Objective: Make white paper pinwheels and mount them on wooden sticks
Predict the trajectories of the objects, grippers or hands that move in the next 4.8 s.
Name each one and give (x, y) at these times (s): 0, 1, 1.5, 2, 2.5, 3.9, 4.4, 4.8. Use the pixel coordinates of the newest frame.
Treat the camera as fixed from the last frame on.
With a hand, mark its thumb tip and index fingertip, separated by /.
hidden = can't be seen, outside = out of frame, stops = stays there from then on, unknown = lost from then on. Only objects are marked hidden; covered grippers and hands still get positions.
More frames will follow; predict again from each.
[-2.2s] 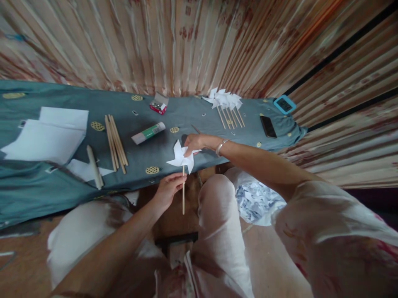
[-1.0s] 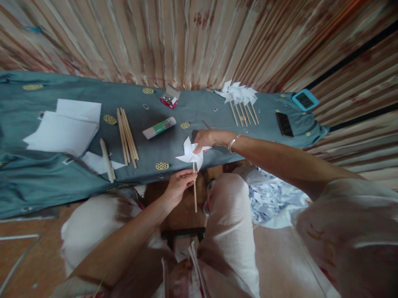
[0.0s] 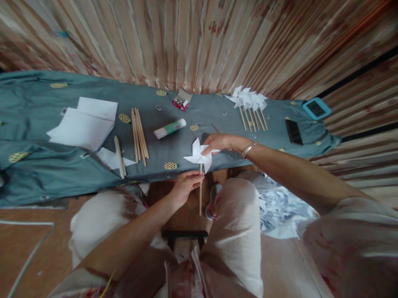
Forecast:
white paper pinwheel on wooden stick: (201, 158) (206, 147) (203, 142) stops
left hand: (208, 177)/(204, 175) (211, 170)/(206, 167) (209, 163)/(203, 161) (209, 161)/(203, 160) (210, 162)/(203, 160) (208, 163)/(204, 162) (208, 163)/(203, 162) (207, 161)/(202, 160)
right hand: (201, 159)/(207, 154) (205, 131)/(204, 140) (218, 125)/(211, 136) (210, 130)/(205, 131) (207, 138)/(203, 139) (207, 138)/(206, 143) (204, 139)/(203, 142) (207, 133)/(202, 139)

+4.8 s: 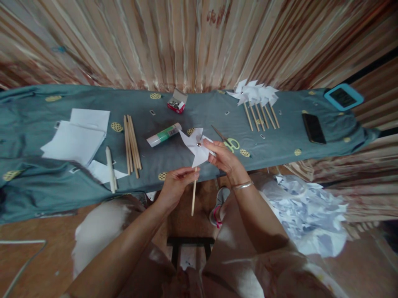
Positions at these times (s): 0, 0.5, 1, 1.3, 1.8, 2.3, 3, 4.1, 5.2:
white paper pinwheel on wooden stick: (198, 148) (199, 143) (204, 128) (200, 128) (196, 125) (196, 124) (195, 124) (199, 128) (196, 125)
left hand: (203, 173)/(198, 170) (203, 169)/(197, 164) (210, 154)/(202, 151) (203, 152)/(196, 149) (200, 150)/(193, 147) stops
right hand: (201, 141)/(198, 146) (214, 130)/(209, 136) (219, 126)/(218, 130) (216, 127)/(217, 131) (211, 130)/(211, 134) (206, 134)/(206, 138) (205, 136)/(207, 144) (213, 124)/(214, 130) (207, 129)/(207, 135)

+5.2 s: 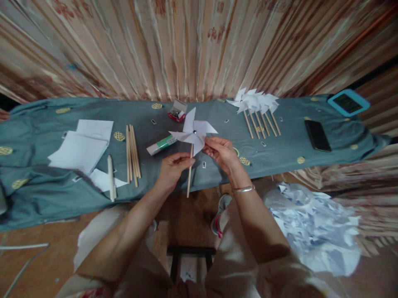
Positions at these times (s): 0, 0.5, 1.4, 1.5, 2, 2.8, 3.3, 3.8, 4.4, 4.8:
white paper pinwheel on wooden stick: (194, 136) (194, 136) (195, 137) (198, 139) (201, 141) (198, 140) (197, 138) stops
right hand: (204, 139)/(206, 144) (202, 142)/(203, 146) (208, 133)/(205, 144) (212, 131)/(209, 142) (211, 134)/(214, 139) (209, 136)/(211, 141) (206, 137)/(210, 142) (204, 139)/(208, 143) (202, 141)/(204, 145) (199, 144)/(203, 148)

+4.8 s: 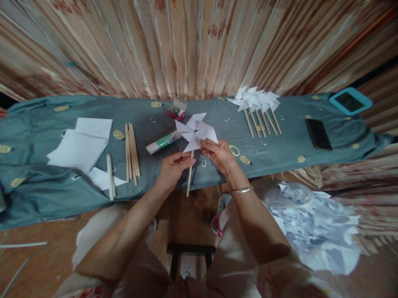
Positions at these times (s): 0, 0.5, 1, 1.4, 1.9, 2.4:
right hand: (198, 142)/(203, 147) (197, 143)/(198, 147) (212, 129)/(207, 140) (212, 131)/(212, 141) (209, 133)/(209, 141) (202, 137)/(202, 145)

